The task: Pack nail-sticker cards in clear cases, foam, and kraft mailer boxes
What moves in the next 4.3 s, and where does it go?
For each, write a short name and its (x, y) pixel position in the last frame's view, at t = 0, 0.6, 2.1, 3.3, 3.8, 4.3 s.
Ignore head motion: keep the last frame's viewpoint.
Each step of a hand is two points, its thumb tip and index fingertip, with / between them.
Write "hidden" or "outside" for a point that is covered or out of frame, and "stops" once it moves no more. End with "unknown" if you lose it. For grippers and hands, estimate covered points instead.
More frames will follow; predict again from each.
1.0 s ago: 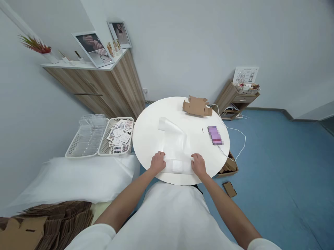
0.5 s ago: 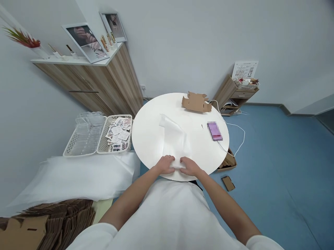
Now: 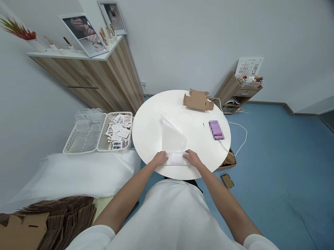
left hand: (168, 158)/(167, 157) (174, 170)/(175, 160) (172, 166)/(172, 159) (172, 164)/(173, 154) (165, 149)/(164, 152) (173, 156)/(176, 148)
right hand: (185, 155)/(185, 153) (181, 169)/(179, 160) (179, 165)/(177, 159) (179, 164)/(177, 156) (181, 149)/(181, 151) (183, 152)/(192, 145)

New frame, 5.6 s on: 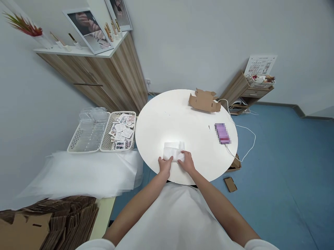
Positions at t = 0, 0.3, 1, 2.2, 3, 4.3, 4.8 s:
white foam sheet wrapping a sticker case: (174, 152) (177, 150) (177, 150) (180, 154) (180, 145) (152, 135) (148, 129)
left hand: (171, 157)/(162, 155) (174, 158)/(173, 155) (174, 159)/(174, 153) (182, 163)/(183, 154) (178, 147)/(178, 144) (147, 144)/(145, 138) (147, 142)/(142, 133)
right hand: (180, 161)/(181, 152) (178, 161)/(180, 152) (177, 157)/(180, 153) (186, 163)/(181, 157) (184, 147)/(183, 145) (156, 141)/(156, 135) (150, 136)/(151, 129)

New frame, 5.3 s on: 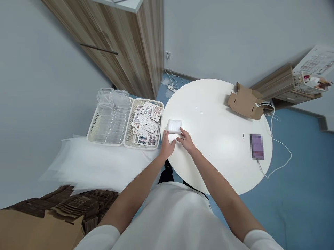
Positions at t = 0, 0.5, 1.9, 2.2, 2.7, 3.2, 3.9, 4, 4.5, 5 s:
kraft cardboard mailer box: (39, 232) (39, 232) (39, 232) (50, 232) (41, 243) outside (55, 236) (74, 227) (190, 166) (213, 159)
left hand: (175, 141)/(169, 131) (175, 145)/(168, 135) outside outside outside outside outside outside (169, 204)/(164, 191) (197, 170)/(195, 165)
right hand: (178, 138)/(181, 128) (189, 152)/(191, 143) (88, 226)/(75, 222) (80, 218)/(70, 212) outside outside/(67, 249) (68, 247)/(72, 219) (90, 238)/(91, 211) (236, 193)/(230, 176) (238, 178)/(235, 169)

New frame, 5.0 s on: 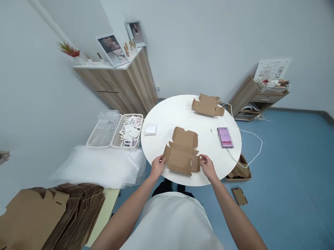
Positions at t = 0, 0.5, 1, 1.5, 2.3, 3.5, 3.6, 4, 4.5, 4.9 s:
kraft cardboard mailer box: (183, 151) (186, 150) (187, 149) (186, 146) (180, 152) (175, 154) stops
left hand: (165, 159)/(165, 157) (170, 161)/(164, 148) (170, 163)/(175, 166) (176, 163)/(181, 148) (172, 170)/(173, 150) (165, 161)/(164, 154) (165, 161)/(164, 153) (166, 159)/(166, 153) (167, 156)/(165, 158) (164, 155)/(164, 157)
right hand: (201, 161)/(200, 155) (205, 161)/(208, 157) (206, 146)/(205, 148) (200, 144)/(198, 144) (185, 171)/(187, 153) (178, 178)/(182, 155) (178, 179)/(182, 156) unknown

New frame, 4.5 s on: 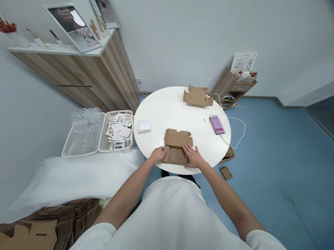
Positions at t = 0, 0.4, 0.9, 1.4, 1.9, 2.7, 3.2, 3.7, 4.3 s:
kraft cardboard mailer box: (177, 147) (176, 148) (177, 145) (177, 143) (184, 139) (186, 138) (188, 140) (190, 137) (190, 136)
left hand: (167, 151)/(165, 153) (164, 150)/(163, 152) (165, 150)/(165, 150) (173, 160)/(169, 143) (180, 160)/(175, 142) (187, 159)/(177, 140) (183, 152)/(178, 141) (184, 147)/(180, 137) (181, 149)/(181, 144)
right hand: (185, 167)/(183, 147) (184, 170)/(182, 148) (183, 169)/(182, 146) (186, 161)/(184, 143) (198, 150)/(203, 138) (197, 143)/(196, 141) (198, 145)/(198, 145) (198, 143)/(200, 143) (202, 147)/(200, 142)

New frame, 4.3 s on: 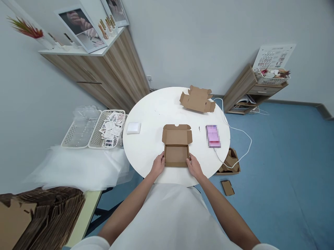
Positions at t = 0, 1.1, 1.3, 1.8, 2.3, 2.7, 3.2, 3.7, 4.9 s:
white foam sheet wrapping a sticker case: (134, 128) (134, 128) (134, 128) (133, 129) (138, 139) (168, 147) (177, 148) stops
left hand: (164, 158)/(166, 152) (137, 150)/(135, 148) (133, 139)/(128, 137) (129, 131)/(129, 131) (133, 142)/(134, 142) (163, 151)/(162, 148) (175, 157)/(173, 150) (172, 161)/(173, 155) (161, 129)/(166, 135)
right hand: (189, 160)/(189, 153) (171, 151)/(175, 145) (144, 139)/(148, 135) (137, 130)/(140, 128) (142, 144)/(144, 139) (173, 154)/(175, 148) (184, 154)/(182, 148) (182, 159)/(181, 150) (198, 129)/(193, 134)

